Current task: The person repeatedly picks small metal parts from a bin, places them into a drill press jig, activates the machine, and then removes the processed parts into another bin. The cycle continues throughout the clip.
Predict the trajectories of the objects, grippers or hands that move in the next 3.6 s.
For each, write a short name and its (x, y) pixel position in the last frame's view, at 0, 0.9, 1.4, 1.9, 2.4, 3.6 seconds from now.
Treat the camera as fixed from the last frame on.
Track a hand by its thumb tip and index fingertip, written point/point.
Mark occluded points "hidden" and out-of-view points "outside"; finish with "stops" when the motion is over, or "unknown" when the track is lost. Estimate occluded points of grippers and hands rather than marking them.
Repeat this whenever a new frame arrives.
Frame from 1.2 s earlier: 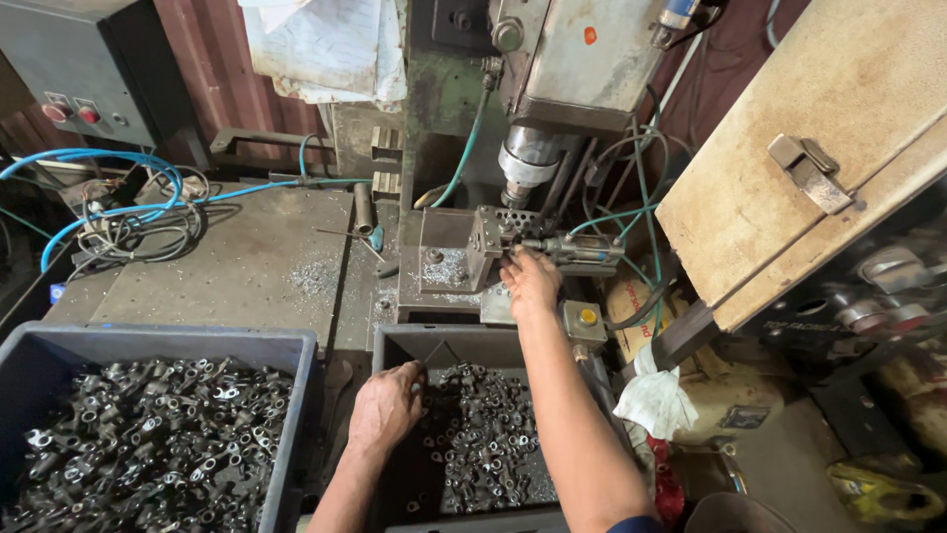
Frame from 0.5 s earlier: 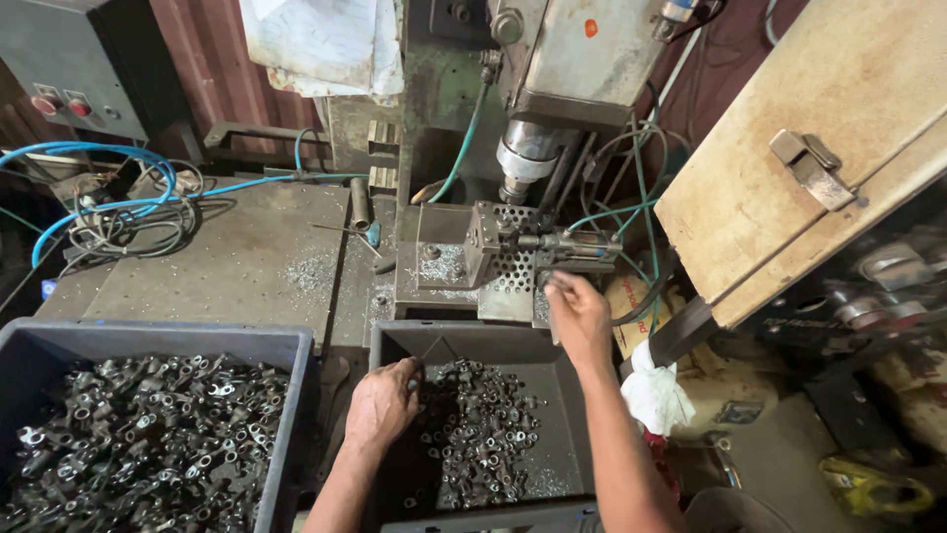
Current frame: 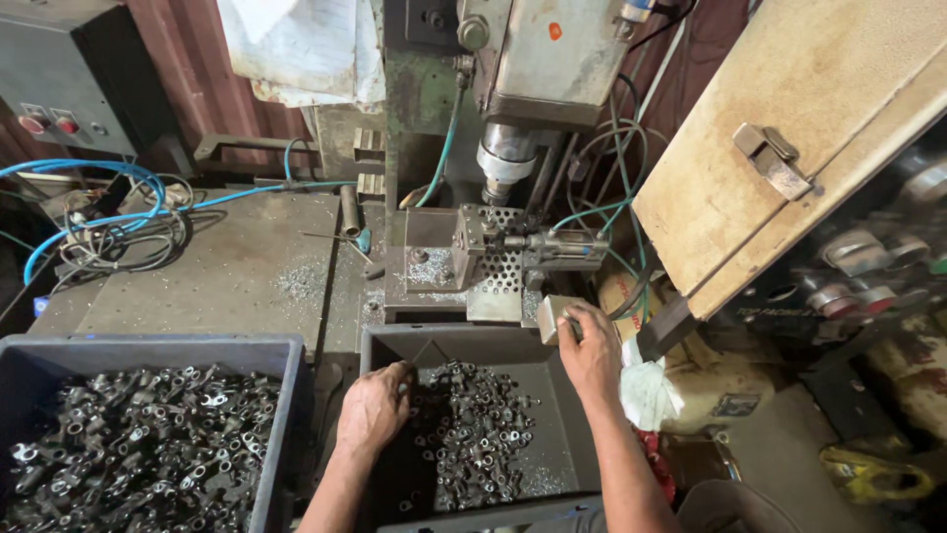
thin metal rod: (420, 352) (418, 353) (210, 381) (146, 391) hidden (123, 384)
small dark metal part: (573, 326) (507, 476) (505, 474) (502, 473) (504, 474) (512, 472)
left hand: (403, 391)/(407, 366) (403, 382)/(402, 365) (208, 403)/(212, 376) (159, 432)/(159, 429) (162, 432)/(150, 434) (174, 426)/(161, 413)
right hand: (563, 320)/(572, 309) (498, 474)/(504, 450) (498, 473)/(502, 452) (494, 475)/(499, 452) (494, 475)/(500, 453) (501, 477)/(510, 443)

